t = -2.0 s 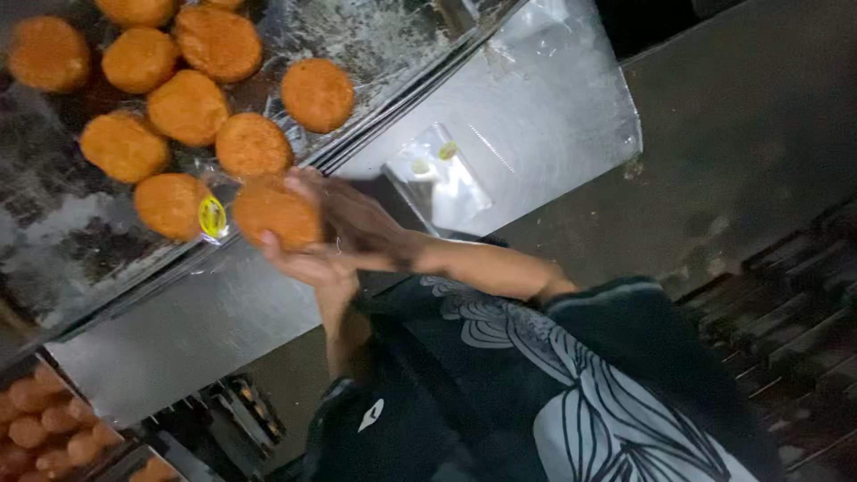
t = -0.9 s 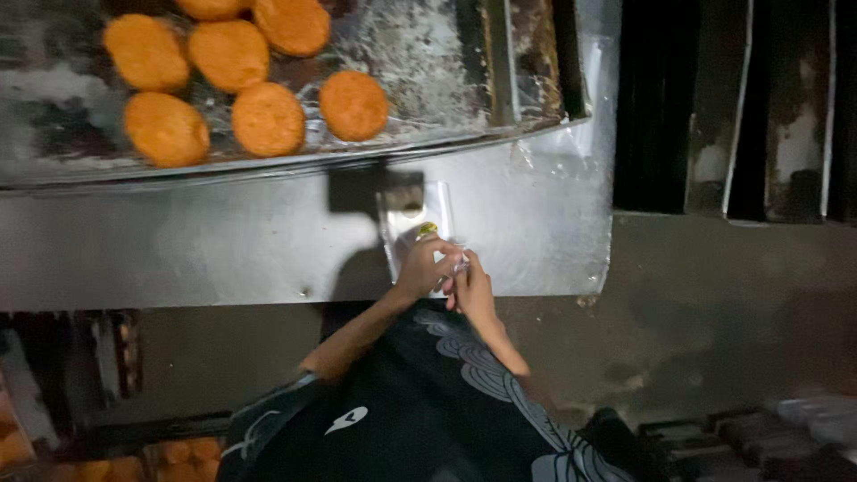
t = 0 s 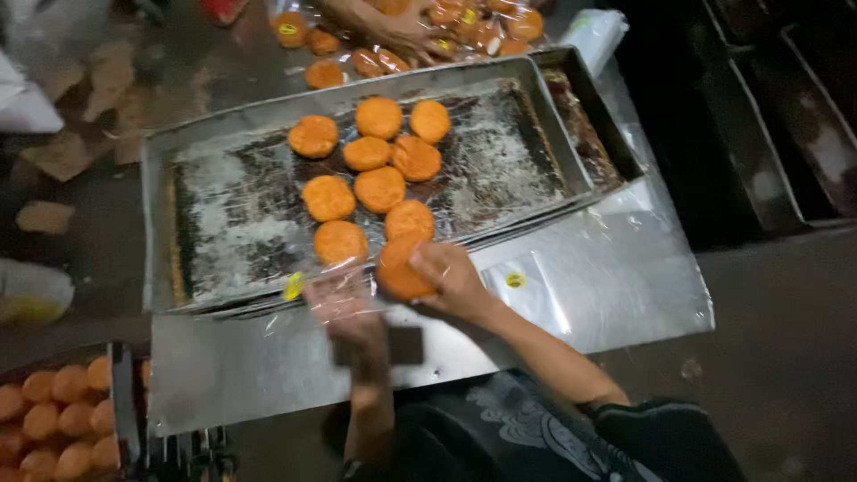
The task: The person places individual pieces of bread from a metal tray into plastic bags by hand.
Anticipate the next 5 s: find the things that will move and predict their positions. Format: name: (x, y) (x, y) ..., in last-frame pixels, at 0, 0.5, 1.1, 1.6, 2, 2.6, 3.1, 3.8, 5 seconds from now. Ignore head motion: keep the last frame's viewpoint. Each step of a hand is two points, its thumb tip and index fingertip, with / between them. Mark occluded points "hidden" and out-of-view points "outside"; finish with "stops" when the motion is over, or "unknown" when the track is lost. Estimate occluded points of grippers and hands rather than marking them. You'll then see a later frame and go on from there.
round orange bread: (406, 268) (459, 251) hidden hidden hidden hidden hidden hidden hidden
round orange bread: (410, 221) (410, 221) (410, 221) (410, 221) (410, 221) (356, 221) (415, 252) (529, 46) (529, 46)
round orange bread: (416, 158) (416, 158) (416, 158) (416, 158) (416, 158) (416, 158) (416, 158) (416, 158) (403, 217)
clear plastic bag with yellow sticker: (328, 295) (467, 254) hidden hidden hidden hidden hidden hidden hidden
clear plastic bag with yellow sticker: hidden hidden (509, 279) (513, 289) (475, 247) (238, 327) (419, 253) (528, 46) (528, 46)
clear plastic bag with yellow sticker: hidden hidden hidden hidden hidden hidden hidden (545, 320) (254, 345)
left hand: (321, 303)/(288, 291) (493, 291)/(501, 276) (509, 310)/(504, 306) (537, 307)/(529, 309) (461, 279)/(449, 256) (228, 337)/(220, 329) (434, 266)/(455, 255) (566, 328)/(564, 327) (248, 343)/(231, 338)
right hand: (422, 291)/(421, 253) (490, 255)/(490, 239) (543, 343)/(539, 336) (539, 311)/(536, 309) (487, 260)/(462, 243) (360, 239)/(362, 202) (451, 282)/(462, 252) (574, 347)/(568, 345) (426, 208)/(417, 204)

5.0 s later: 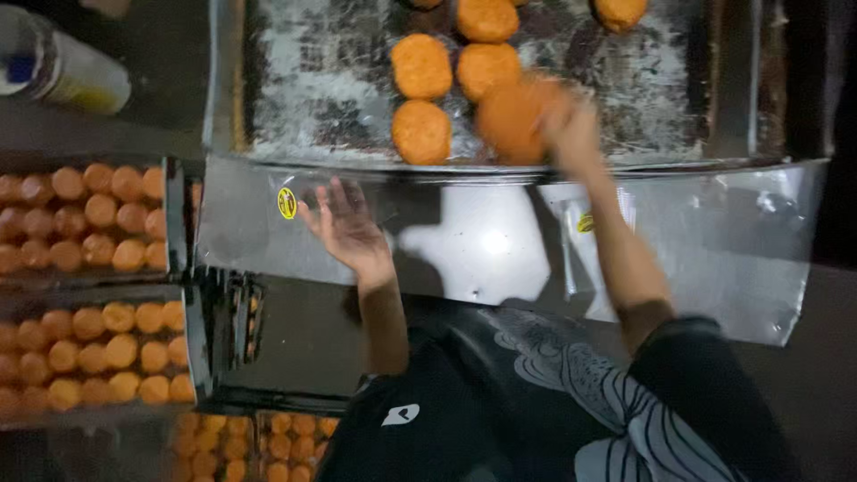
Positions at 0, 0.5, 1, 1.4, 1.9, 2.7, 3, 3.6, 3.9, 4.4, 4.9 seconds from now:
round orange bread: (520, 119) (496, 203) (584, 219) (743, 231) (755, 210) hidden hidden hidden hidden hidden hidden
round orange bread: (487, 71) (487, 71) (487, 71) (487, 71) (487, 71) (487, 71) (487, 71) (383, 225) (401, 206) hidden hidden
clear plastic bag with yellow sticker: (321, 212) (489, 173) (609, 224) (762, 231) (775, 212) hidden hidden hidden hidden hidden hidden
clear plastic bag with yellow sticker: hidden hidden hidden (558, 247) (574, 238) (553, 273) (501, 184) (314, 225) (389, 197) hidden hidden
left hand: (319, 209)/(296, 196) (498, 210)/(512, 177) (586, 295)/(583, 273) (570, 276)/(566, 275) (579, 289)/(580, 271) (585, 290)/(584, 283) (476, 249)/(454, 217) (323, 247)/(294, 217) (424, 254)/(420, 222) (527, 290)/(525, 283) (545, 291)/(541, 288)
right hand: (546, 115)/(535, 106) (548, 204)/(607, 169) (631, 157)/(623, 156) (691, 231)/(738, 214) (822, 182)/(813, 195) (573, 288)/(576, 280) (521, 235)/(497, 205) (386, 249)/(379, 233) (431, 257)/(455, 211) (529, 206)/(541, 174) (545, 291)/(547, 289)

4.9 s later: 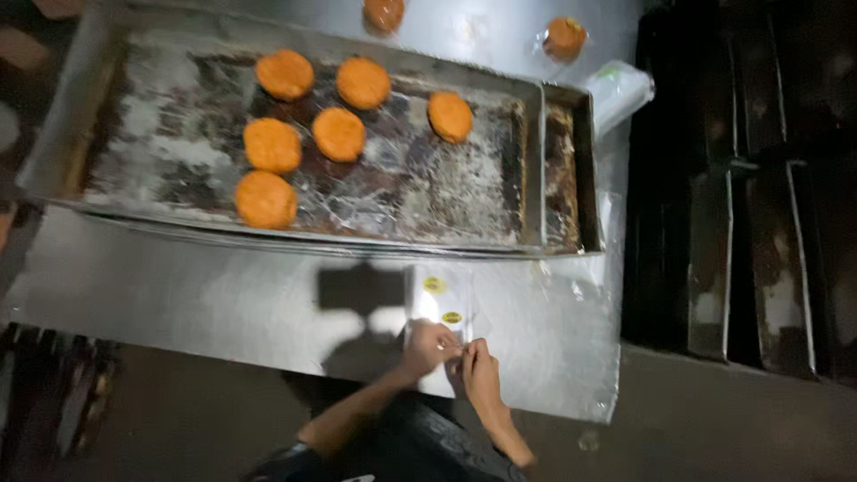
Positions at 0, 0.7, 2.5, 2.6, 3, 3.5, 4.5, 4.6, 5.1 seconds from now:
round orange bread: (339, 134) (324, 146) hidden hidden hidden hidden hidden hidden hidden
round orange bread: (265, 201) (265, 201) (265, 201) (265, 201) (265, 201) (249, 279) hidden hidden hidden
clear plastic bag with yellow sticker: (451, 328) (149, 263) hidden hidden hidden hidden hidden hidden hidden
clear plastic bag with yellow sticker: hidden hidden (410, 318) (336, 314) (144, 314) (166, 272) hidden hidden hidden
clear plastic bag with yellow sticker: hidden hidden hidden hidden hidden hidden (409, 314) (413, 323) (369, 234)
left hand: (456, 346)/(454, 344) (135, 274)/(144, 257) (406, 340)/(401, 335) (394, 338)/(389, 326) (144, 305)/(155, 290) (153, 292)/(161, 257) (418, 342)/(421, 338) (417, 344)/(420, 341) (356, 300)/(344, 281)
right hand: (458, 347)/(461, 346) (305, 161)/(330, 135) (408, 348)/(409, 334) (352, 345)/(341, 334) (241, 259)/(253, 223) (242, 294)/(261, 231) (405, 364)/(410, 363) (410, 359)/(417, 361) (390, 275)/(365, 252)

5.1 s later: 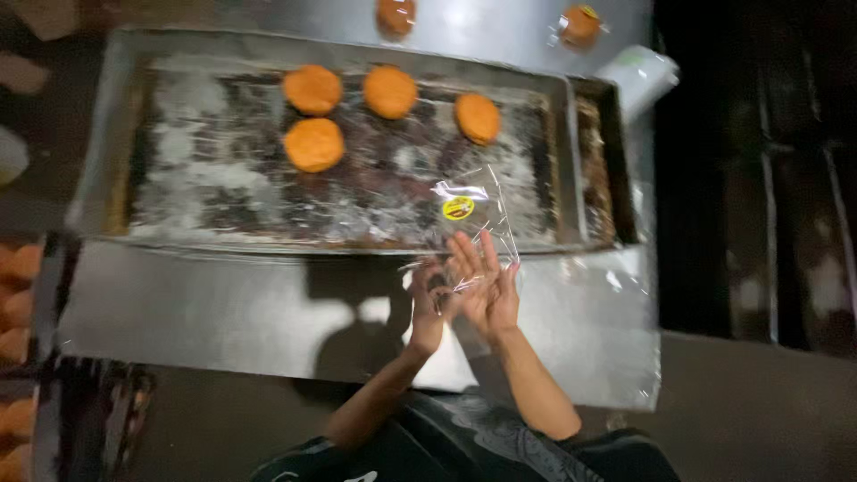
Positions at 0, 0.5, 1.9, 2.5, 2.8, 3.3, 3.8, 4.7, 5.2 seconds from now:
round orange bread: (477, 118) (456, 122) hidden hidden hidden hidden hidden hidden hidden
round orange bread: (313, 145) (313, 145) (313, 145) (313, 145) (306, 141) (286, 283) hidden hidden hidden
clear plastic bag with yellow sticker: (469, 230) (181, 308) hidden hidden hidden hidden hidden hidden hidden
clear plastic bag with yellow sticker: hidden hidden (482, 329) (303, 279) (129, 335) (261, 267) (472, 184) hidden hidden
clear plastic bag with yellow sticker: hidden hidden hidden hidden hidden hidden (462, 325) (455, 345) (262, 317)
left hand: (458, 296)/(444, 278) (177, 315)/(169, 288) (490, 344)/(490, 339) (323, 317)/(298, 278) (146, 357)/(137, 323) (267, 288)/(278, 249) (491, 362)/(488, 347) (477, 368)/(475, 364) (275, 328)/(270, 306)
right hand: (495, 270)/(465, 248) (441, 128)/(454, 107) (488, 353)/(489, 347) (336, 285)/(318, 281) (309, 160)/(293, 119) (303, 308)/(306, 260) (484, 181)/(488, 166) (484, 374)/(481, 367) (303, 316)/(288, 325)

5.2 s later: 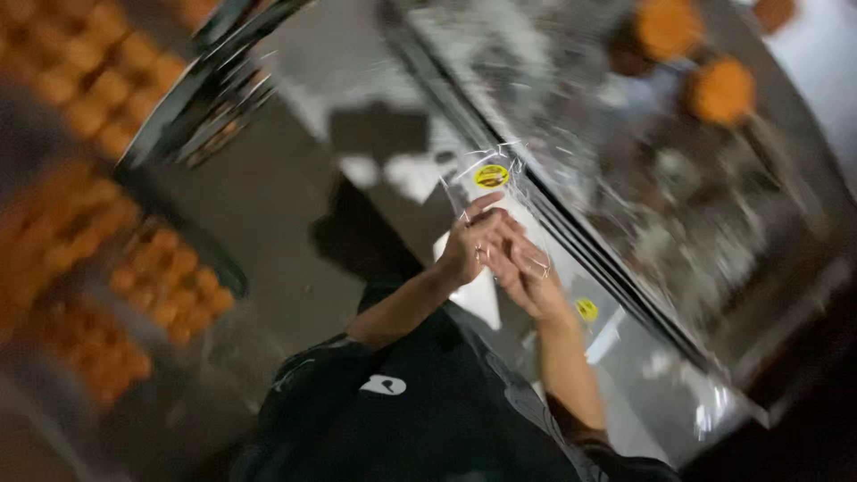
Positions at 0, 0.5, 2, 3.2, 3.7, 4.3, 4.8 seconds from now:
round orange bread: (668, 27) (715, 91) (575, 313) hidden hidden hidden hidden
clear plastic bag with yellow sticker: (491, 198) (308, 172) (593, 295) hidden hidden hidden hidden
clear plastic bag with yellow sticker: hidden hidden hidden (568, 389) (564, 356) (560, 309) (391, 97)
left hand: (493, 216)/(495, 190) (332, 186)/(322, 162) (602, 361)/(610, 304) (560, 394)/(550, 388) (561, 373)/(553, 364) (545, 321)/(553, 324) (391, 104)/(397, 91)
right hand: (534, 234)/(507, 225) (726, 94)/(737, 86) (626, 337)/(693, 353) (540, 396)/(538, 389) (552, 371)/(539, 375) (556, 302)/(560, 290) (623, 77)/(638, 63)

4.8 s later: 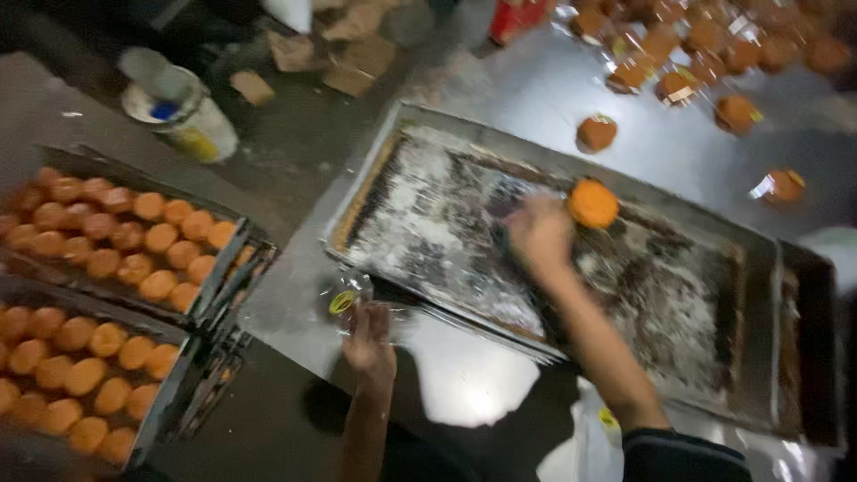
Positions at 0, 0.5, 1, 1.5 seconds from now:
round orange bread: (593, 204) (511, 254) (499, 312) hidden
clear plastic bag with yellow sticker: (359, 308) (316, 332) (477, 291) hidden
left hand: (361, 313)/(362, 301) (319, 323)/(322, 312) (509, 327)/(524, 313) (464, 410)/(462, 398)
right hand: (520, 223)/(525, 212) (503, 284)/(526, 253) (529, 358)/(585, 321) (510, 219)/(521, 187)

